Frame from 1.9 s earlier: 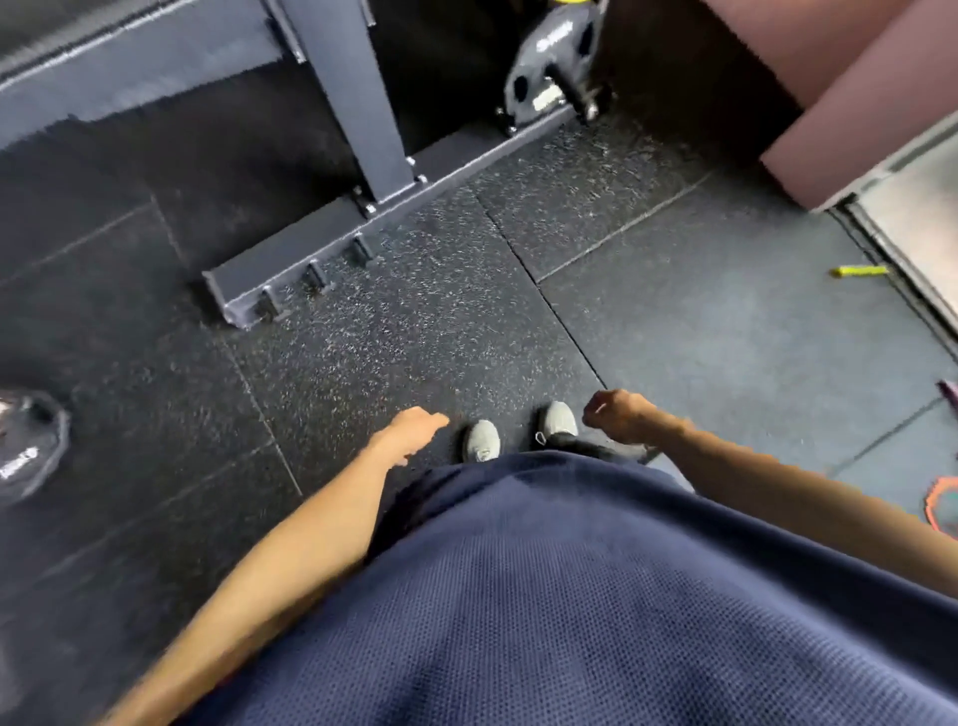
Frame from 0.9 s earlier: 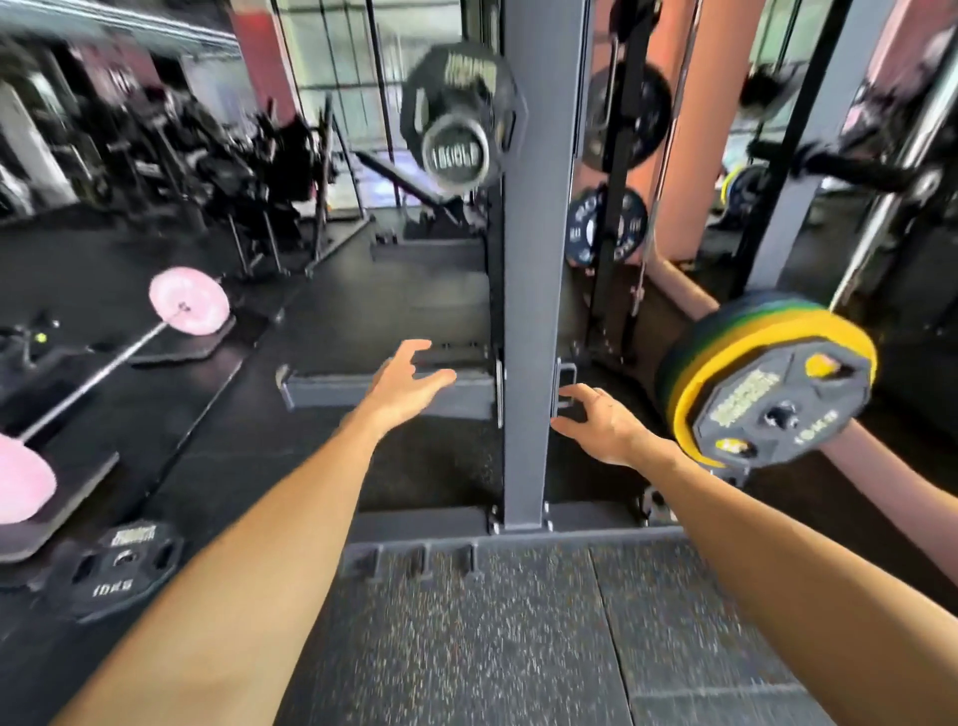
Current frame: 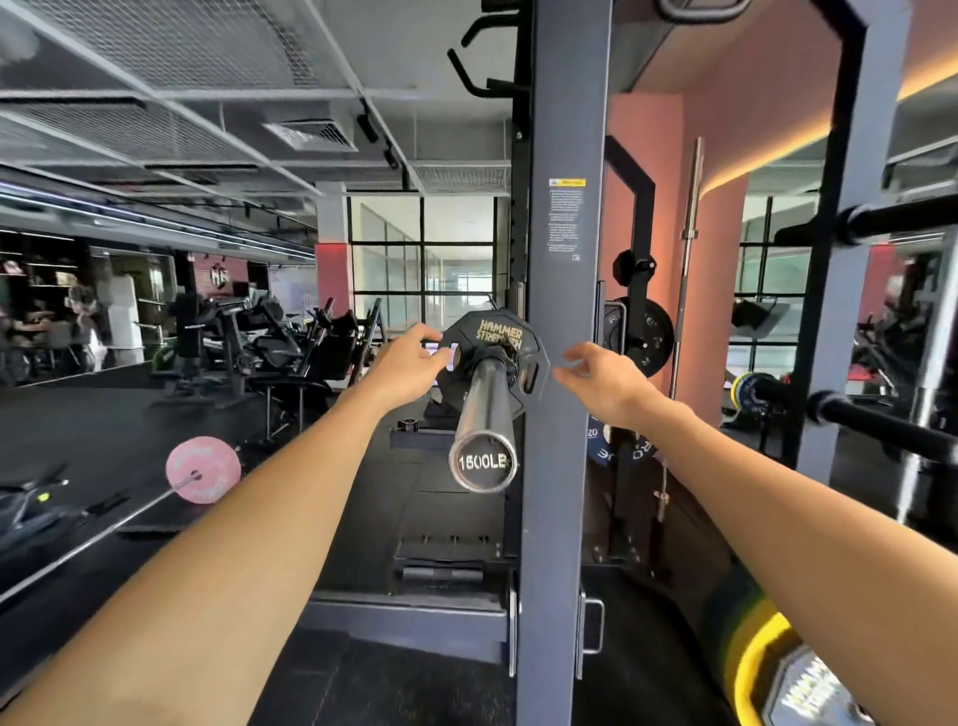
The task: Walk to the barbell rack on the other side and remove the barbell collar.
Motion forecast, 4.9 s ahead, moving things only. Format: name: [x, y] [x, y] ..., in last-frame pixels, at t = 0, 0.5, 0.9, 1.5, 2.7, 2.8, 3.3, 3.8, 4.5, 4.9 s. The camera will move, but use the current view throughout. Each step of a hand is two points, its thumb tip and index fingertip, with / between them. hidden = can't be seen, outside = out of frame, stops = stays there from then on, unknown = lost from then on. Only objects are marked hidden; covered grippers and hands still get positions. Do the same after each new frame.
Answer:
black barbell collar: [489, 359] [493, 357] [493, 360] [490, 369] [412, 498] [387, 494] [187, 455] [234, 482] [323, 551] [338, 583]
left hand: [450, 345]/[445, 333] [475, 354]/[475, 347] [470, 363]/[465, 375] [468, 372]/[463, 386] [361, 481]/[329, 495] [324, 473]/[287, 487] [143, 444]/[126, 452] [208, 466]/[203, 475] [311, 538]/[307, 541] [329, 573]/[326, 577]
right hand: [552, 365]/[563, 359] [500, 333]/[527, 360] [543, 353]/[531, 364] [535, 373]/[518, 372] [475, 488]/[490, 487] [439, 476]/[451, 482] [236, 445]/[252, 448] [269, 473]/[281, 482] [343, 544]/[350, 557] [358, 579]/[359, 590]

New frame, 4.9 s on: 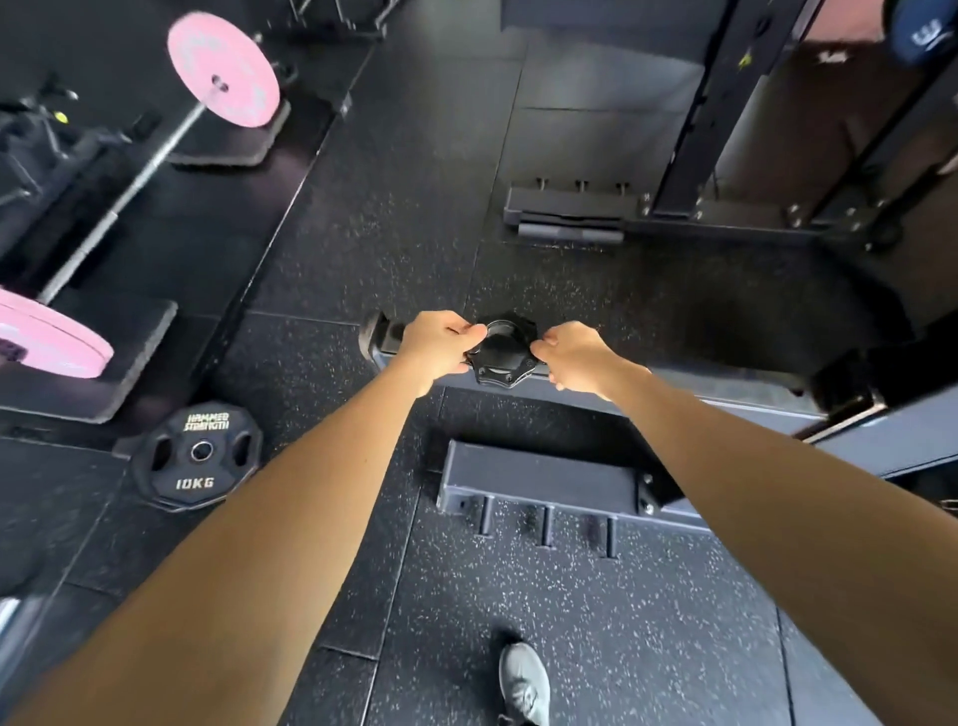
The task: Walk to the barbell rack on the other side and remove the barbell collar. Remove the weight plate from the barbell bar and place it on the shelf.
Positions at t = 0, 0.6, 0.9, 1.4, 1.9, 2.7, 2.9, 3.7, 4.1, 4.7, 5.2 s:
left hand: [481, 333]/[476, 338] [475, 310]/[456, 306] [463, 352]/[444, 319] outside/[282, 600] unknown
right hand: [540, 345]/[544, 365] [531, 319]/[541, 318] [510, 340]/[518, 309] outside/[504, 543] unknown

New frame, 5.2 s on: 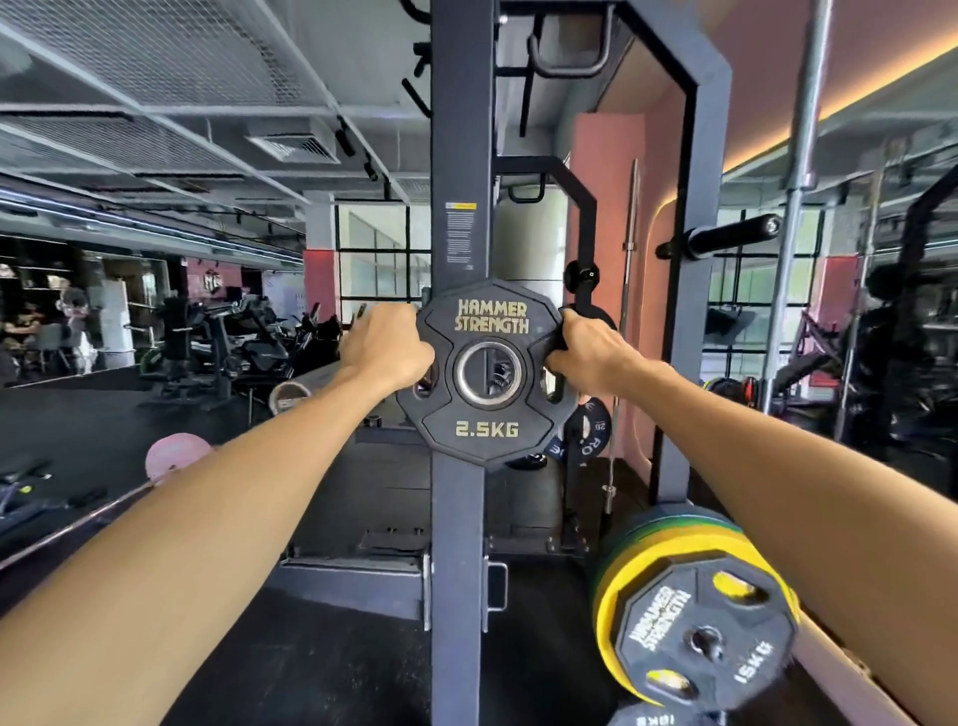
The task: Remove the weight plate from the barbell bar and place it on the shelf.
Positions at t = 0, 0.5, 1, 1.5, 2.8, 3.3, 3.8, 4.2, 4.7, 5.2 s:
black 2.5 kg Hammer Strength plate: [489, 373] [634, 364] [738, 349] [782, 283] [711, 241] stops
left hand: [407, 351]/[410, 332] [581, 341]/[583, 326] [689, 327]/[692, 322] [744, 260]/[744, 255] [679, 223]/[675, 222] [672, 227]/[665, 220] [695, 327]/[675, 313] [669, 329]/[636, 308] [539, 329]/[493, 302] [277, 343]/[210, 299]
right hand: [553, 356]/[558, 342] [703, 351]/[709, 340] [800, 335]/[803, 328] [840, 268]/[847, 259] [749, 232]/[746, 229] [737, 235]/[741, 236] [732, 318]/[732, 310] [706, 326]/[696, 304] [584, 327]/[569, 297] [361, 332]/[354, 296]

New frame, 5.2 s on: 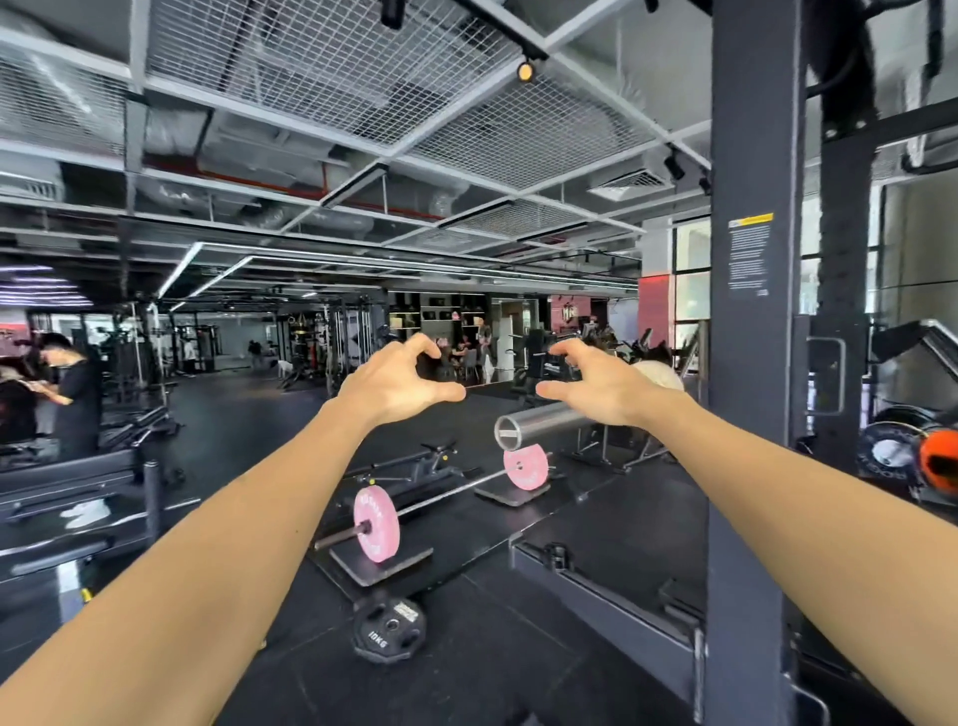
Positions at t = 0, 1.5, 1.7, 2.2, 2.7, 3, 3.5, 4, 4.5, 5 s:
small cream Rogue plate: [656, 380] [656, 380] [654, 392] [651, 396] [595, 414] [551, 427] [511, 435] [627, 387] [892, 380] outside
left hand: [466, 389]/[440, 356] [616, 378]/[616, 358] [626, 377]/[628, 358] [622, 384]/[622, 382] [568, 399]/[571, 396] [524, 411]/[527, 405] [489, 413]/[490, 407] [595, 367]/[600, 358] [833, 353]/[840, 346] outside
right hand: [536, 382]/[548, 348] [657, 393]/[686, 379] [665, 387]/[688, 375] [665, 382]/[670, 393] [607, 400]/[609, 410] [563, 413]/[568, 424] [528, 419]/[538, 428] [659, 370]/[670, 381] outside outside

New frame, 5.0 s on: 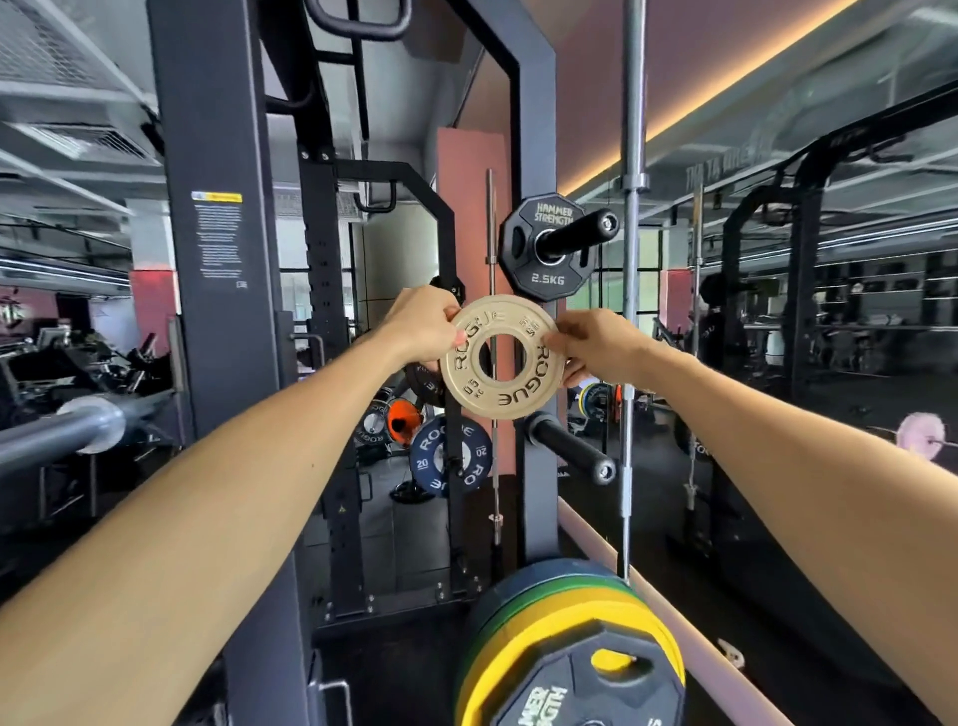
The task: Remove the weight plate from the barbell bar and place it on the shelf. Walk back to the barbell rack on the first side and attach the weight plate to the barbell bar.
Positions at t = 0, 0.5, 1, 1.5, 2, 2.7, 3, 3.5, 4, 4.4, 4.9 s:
small cream Rogue plate: [501, 356] [620, 341] [646, 230] [602, 228] [564, 245] [568, 244] [574, 247] hidden hidden hidden hidden
left hand: [459, 336]/[463, 330] [573, 323]/[578, 320] [597, 210]/[598, 205] [565, 212]/[562, 203] [527, 233]/[521, 237] [515, 279]/[496, 275] [471, 356]/[444, 360] [410, 671]/[363, 675] outside outside unknown
right hand: [545, 337]/[545, 349] [648, 322]/[646, 332] [669, 216]/[661, 226] [623, 217]/[621, 224] [579, 235]/[590, 242] [557, 271]/[572, 270] [496, 366]/[504, 366] [448, 620]/[430, 599] outside outside outside

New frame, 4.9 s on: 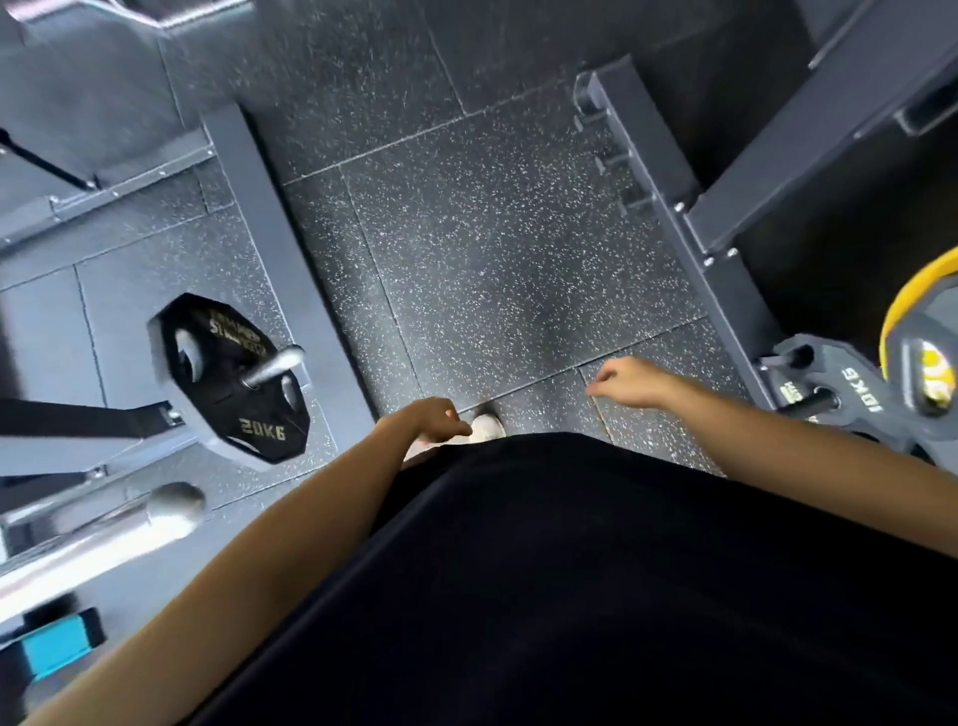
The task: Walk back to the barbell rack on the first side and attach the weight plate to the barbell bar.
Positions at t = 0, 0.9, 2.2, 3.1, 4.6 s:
left hand: [468, 421]/[452, 423] [351, 178]/[341, 192] outside outside outside
right hand: [579, 386]/[588, 382] [447, 152]/[459, 159] outside outside outside

